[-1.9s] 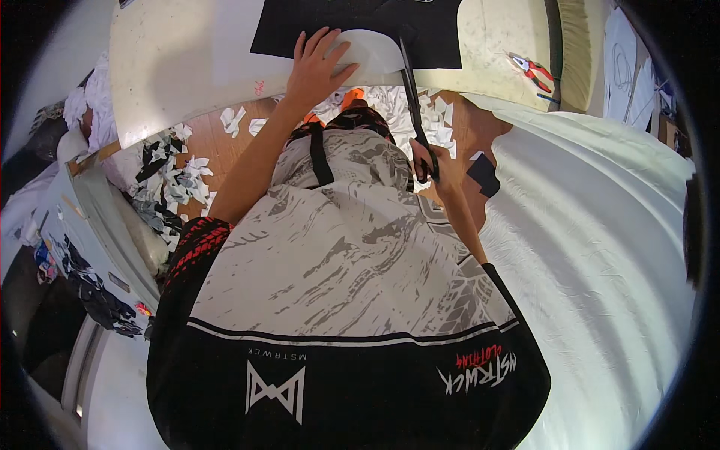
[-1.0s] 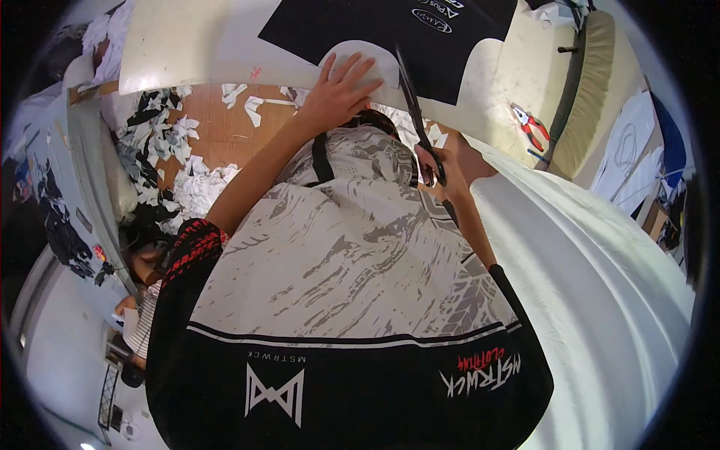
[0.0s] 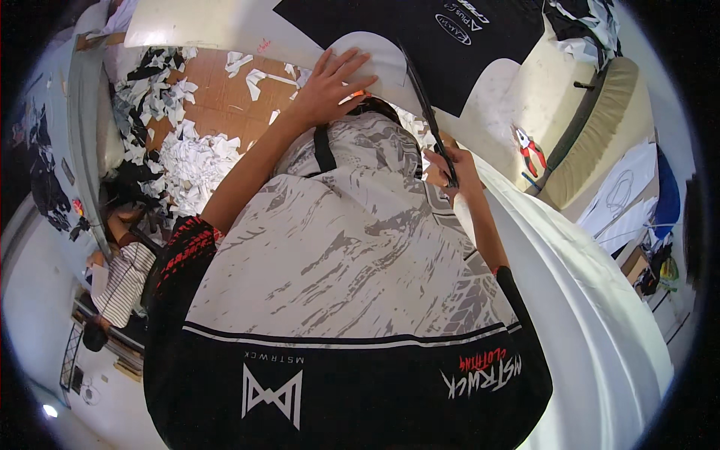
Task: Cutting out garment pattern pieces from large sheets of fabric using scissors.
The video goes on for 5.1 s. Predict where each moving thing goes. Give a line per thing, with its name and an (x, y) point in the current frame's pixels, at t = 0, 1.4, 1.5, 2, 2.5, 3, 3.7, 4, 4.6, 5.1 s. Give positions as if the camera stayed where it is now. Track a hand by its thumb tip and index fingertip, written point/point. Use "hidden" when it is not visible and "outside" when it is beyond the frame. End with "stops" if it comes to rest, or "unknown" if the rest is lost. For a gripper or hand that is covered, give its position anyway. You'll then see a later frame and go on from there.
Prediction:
large black tailor's scissors: (430, 115) (425, 80) (424, 79) (416, 78) (426, 96) (396, 66) (399, 36) (384, 25) (364, 24) (361, 22)
white fabric neckline offcut: (374, 58) (345, 72) (344, 72) (333, 88) (320, 83) (327, 79) (322, 86) (322, 87) (322, 95) (327, 91)
left hand: (363, 97)/(376, 79) (354, 107)/(350, 83) (353, 107)/(349, 84) (348, 86)/(303, 74) (359, 99)/(307, 81) (365, 94)/(309, 80) (359, 103)/(299, 87) (360, 106)/(300, 87) (358, 112)/(298, 94) (363, 109)/(304, 90)
right hand: (425, 153)/(436, 166) (444, 115)/(464, 121) (445, 115)/(466, 119) (448, 108)/(469, 111) (460, 129)/(473, 132) (427, 97)/(448, 99) (442, 55)/(464, 44) (430, 32)/(452, 22) (411, 22)/(422, 4) (404, 15)/outside

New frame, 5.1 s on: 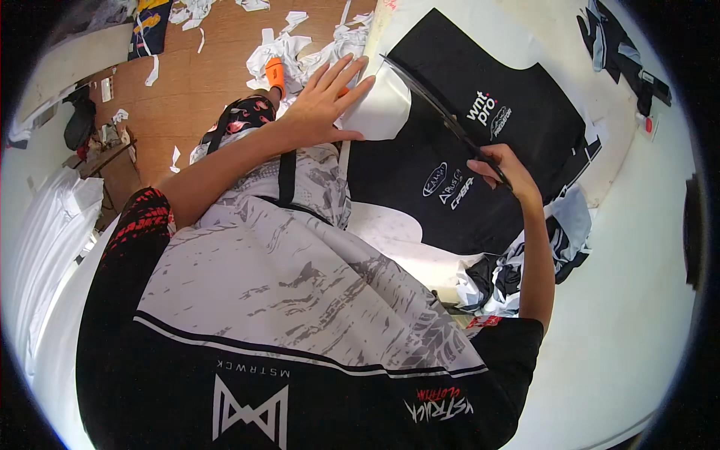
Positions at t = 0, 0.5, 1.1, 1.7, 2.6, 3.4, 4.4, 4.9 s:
large black tailor's scissors: (452, 124) (447, 118) (378, 157) (366, 98) (383, 94) (407, 80) (439, 34) (479, 185)
black printed shirt fabric panel: (478, 144) (478, 144) (478, 144) (478, 144) (478, 144) (478, 144) (478, 144) (509, 174)
white fabric neckline offcut: (380, 103) (379, 102) (370, 14) hidden hidden hidden hidden hidden
left hand: (359, 137)/(375, 78) (358, 134)/(376, 76) (372, 53)/(380, 35) (366, 30)/(404, 35) (372, 49)/(400, 49) (377, 58)/(408, 58) (365, 55)/(392, 52) (472, 79)/(503, 69)
right hand: (466, 163)/(485, 176) (457, 163)/(483, 175) (354, 197)/(354, 215) (324, 125)/(314, 148) (338, 114)/(330, 133) (360, 93)/(350, 117) (396, 45)/(381, 73) (448, 149)/(431, 155)

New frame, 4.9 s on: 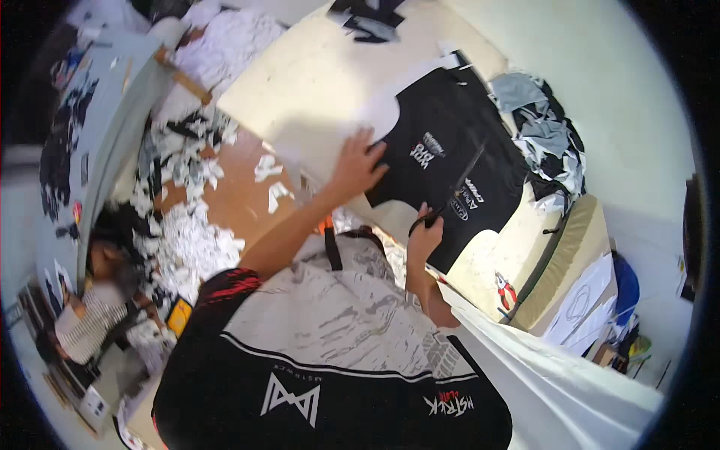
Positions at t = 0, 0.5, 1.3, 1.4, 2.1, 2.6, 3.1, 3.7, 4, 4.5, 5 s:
large black tailor's scissors: (456, 189) (493, 231) (515, 166) (500, 174) (493, 200) (505, 267) (483, 271) (478, 264) (478, 261) (476, 251) (474, 240)
black printed shirt fabric panel: (456, 157) (464, 173) (423, 131) (425, 125) (408, 114) (426, 130) (485, 198) stops
left hand: (385, 168)/(382, 143) (435, 180)/(442, 155) (387, 91)/(372, 64) (368, 92)/(350, 67) (362, 108)/(346, 82) (369, 118)/(354, 92) (458, 236)/(441, 204) (461, 240)/(444, 208) stops
right hand: (426, 204)/(426, 213) (469, 238)/(472, 252) (495, 187)/(501, 198) (478, 193)/(485, 205) (471, 231)/(476, 231) (499, 292)/(503, 302) (491, 295)/(494, 303) (483, 288)/(490, 294) (483, 285)/(489, 291) (482, 275)/(492, 281) (483, 263)/(493, 268)

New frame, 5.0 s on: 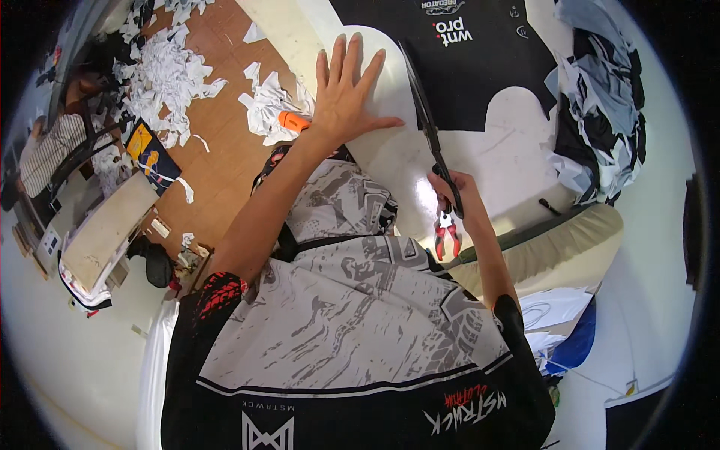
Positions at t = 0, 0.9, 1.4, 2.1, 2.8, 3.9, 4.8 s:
large black tailor's scissors: (431, 133) (456, 99) (460, 69) (449, 38) (401, 94) (359, 51) outside
right hand: (427, 175)/(439, 193) (466, 142)/(489, 152) (489, 110)/(510, 111) (486, 75)/(514, 67) (408, 143)/(430, 162) (352, 95)/(371, 115) (318, 26)/(339, 43)

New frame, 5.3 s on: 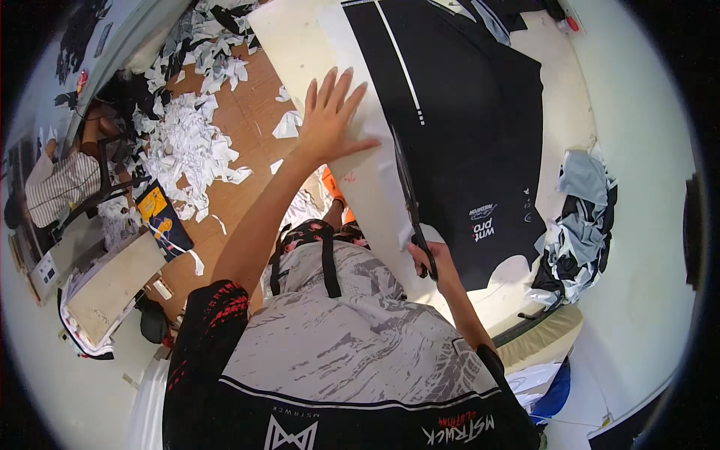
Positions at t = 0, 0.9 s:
large black tailor's scissors: (412, 207) (397, 153)
right hand: (406, 246)/(413, 258) (390, 193)/(402, 210)

